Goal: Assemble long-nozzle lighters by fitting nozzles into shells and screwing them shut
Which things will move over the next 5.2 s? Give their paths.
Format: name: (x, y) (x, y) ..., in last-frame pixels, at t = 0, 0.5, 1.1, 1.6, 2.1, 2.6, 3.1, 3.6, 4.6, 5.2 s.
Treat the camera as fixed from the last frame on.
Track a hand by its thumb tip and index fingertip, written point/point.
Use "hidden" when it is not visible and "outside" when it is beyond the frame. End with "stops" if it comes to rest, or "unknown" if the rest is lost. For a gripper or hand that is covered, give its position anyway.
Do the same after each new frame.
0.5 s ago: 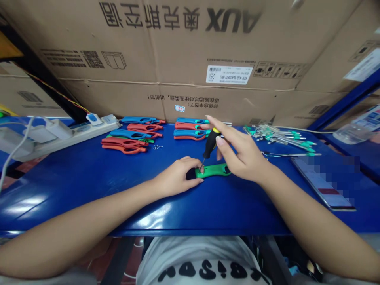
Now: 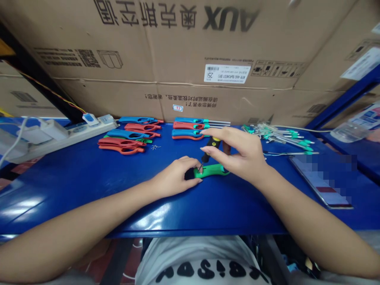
right hand: (208, 148)/(200, 133) (211, 143)/(200, 124) (208, 144)/(200, 125) (210, 140)/(201, 123) (206, 146)/(199, 126) (208, 146)/(198, 129) (211, 145)/(197, 128) (205, 149)/(199, 135) (205, 148)/(195, 135) (204, 150)/(194, 141)

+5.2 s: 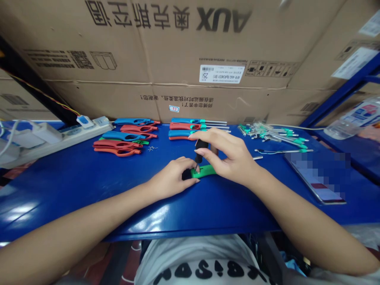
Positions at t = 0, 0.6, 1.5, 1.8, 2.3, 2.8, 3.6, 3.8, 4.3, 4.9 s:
black and yellow screwdriver: (199, 152) (201, 151) (200, 157) (201, 154) hidden (260, 125) (243, 139) stops
green long-nozzle lighter: (210, 169) (208, 169) (211, 168) (210, 168) (208, 169) (202, 155) (195, 143) stops
left hand: (198, 180)/(198, 174) (198, 180)/(198, 174) (198, 178)/(199, 173) (198, 178)/(199, 173) (184, 175)/(191, 169) (182, 157)/(185, 153) (179, 147)/(179, 144) (179, 147)/(179, 144) (164, 137)/(163, 134) (134, 136)/(131, 140)
right hand: (200, 151)/(189, 142) (201, 152)/(188, 140) (191, 161)/(184, 148) (191, 158)/(185, 145) (231, 118)/(227, 104) (248, 128)/(245, 125) (236, 144)/(232, 139) (235, 143)/(230, 139) (242, 134)/(234, 130) (236, 137)/(230, 133)

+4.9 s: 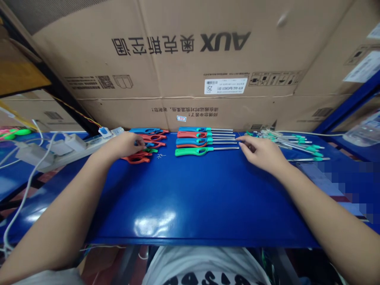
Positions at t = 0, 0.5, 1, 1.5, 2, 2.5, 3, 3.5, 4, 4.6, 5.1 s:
blue lighter shell half: (141, 145) (203, 182) (206, 173) (222, 160) (216, 192) (218, 190) (209, 185) (205, 179) stops
blue lighter shell half: (141, 147) (204, 185) (206, 177) (205, 171) (208, 170) (202, 165) stops
metal nozzle with wires: (300, 160) (300, 160) (300, 160) (300, 160) (300, 160) (290, 159) (276, 135) (227, 158) (211, 170) (208, 168) (209, 167)
left hand: (146, 144)/(142, 148) (204, 189)/(206, 187) (197, 180)/(198, 167) (196, 173)/(199, 169) (201, 177)/(203, 173) (208, 201)/(207, 179) (191, 180)/(201, 177) (188, 169)/(193, 152) (202, 177)/(208, 171) (200, 175)/(204, 172) (200, 175)/(205, 170)
right hand: (242, 145)/(236, 141) (213, 192)/(205, 179) (222, 183)/(223, 180) (226, 165)/(235, 170) (253, 159)/(255, 161) (281, 148)/(291, 156) (273, 137)/(273, 136) (224, 164)/(224, 161) (210, 180)/(208, 175) (212, 178)/(208, 178) (213, 176)/(208, 177)

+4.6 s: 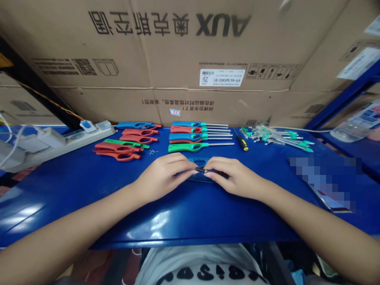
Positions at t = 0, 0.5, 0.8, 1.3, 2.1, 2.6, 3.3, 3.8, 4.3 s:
metal nozzle with wires: (207, 170) (208, 169) (208, 169) (209, 168) (206, 180) (215, 179) (223, 166) (219, 174) (218, 176)
left hand: (194, 173)/(199, 169) (195, 173)/(200, 167) (195, 173)/(199, 168) (195, 174)/(199, 170) (202, 186)/(203, 186) (202, 195)/(204, 182) (195, 169)/(198, 166) (190, 169)/(193, 168) (190, 171)/(193, 170)
right hand: (207, 176)/(203, 176) (209, 174)/(203, 175) (209, 175)/(203, 174) (210, 173)/(206, 170) (211, 182)/(205, 181) (209, 184)/(227, 187) (218, 170)/(229, 172) (221, 179)/(218, 182) (223, 181)/(225, 182)

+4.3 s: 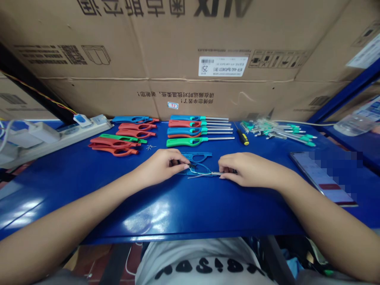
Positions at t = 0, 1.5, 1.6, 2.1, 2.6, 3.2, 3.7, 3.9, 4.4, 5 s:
left hand: (189, 166)/(192, 165) (186, 171)/(188, 169) (185, 174)/(189, 167) (188, 175)/(195, 166) (195, 178)/(200, 168) (197, 179)/(202, 171) (193, 178)/(198, 172) (193, 178)/(200, 170) (193, 177)/(202, 173) (194, 178)/(203, 175)
right hand: (223, 176)/(225, 177) (221, 172)/(229, 179) (221, 173)/(229, 179) (220, 171)/(225, 176) (212, 172)/(212, 168) (207, 170)/(207, 172) (213, 176)/(212, 175) (214, 176)/(213, 175) (212, 176)/(213, 173) (216, 173)/(214, 174)

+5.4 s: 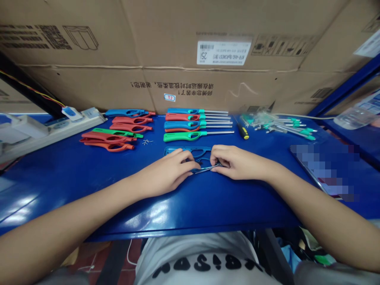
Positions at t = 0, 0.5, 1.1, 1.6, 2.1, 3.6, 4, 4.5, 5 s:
right hand: (215, 169)/(215, 168) (217, 167)/(216, 167) (212, 166)/(210, 169) (215, 170)/(212, 168) (215, 165)/(215, 169) (217, 166)/(218, 169) (216, 168)/(213, 168) (216, 166)/(215, 166) (216, 177)/(217, 169)

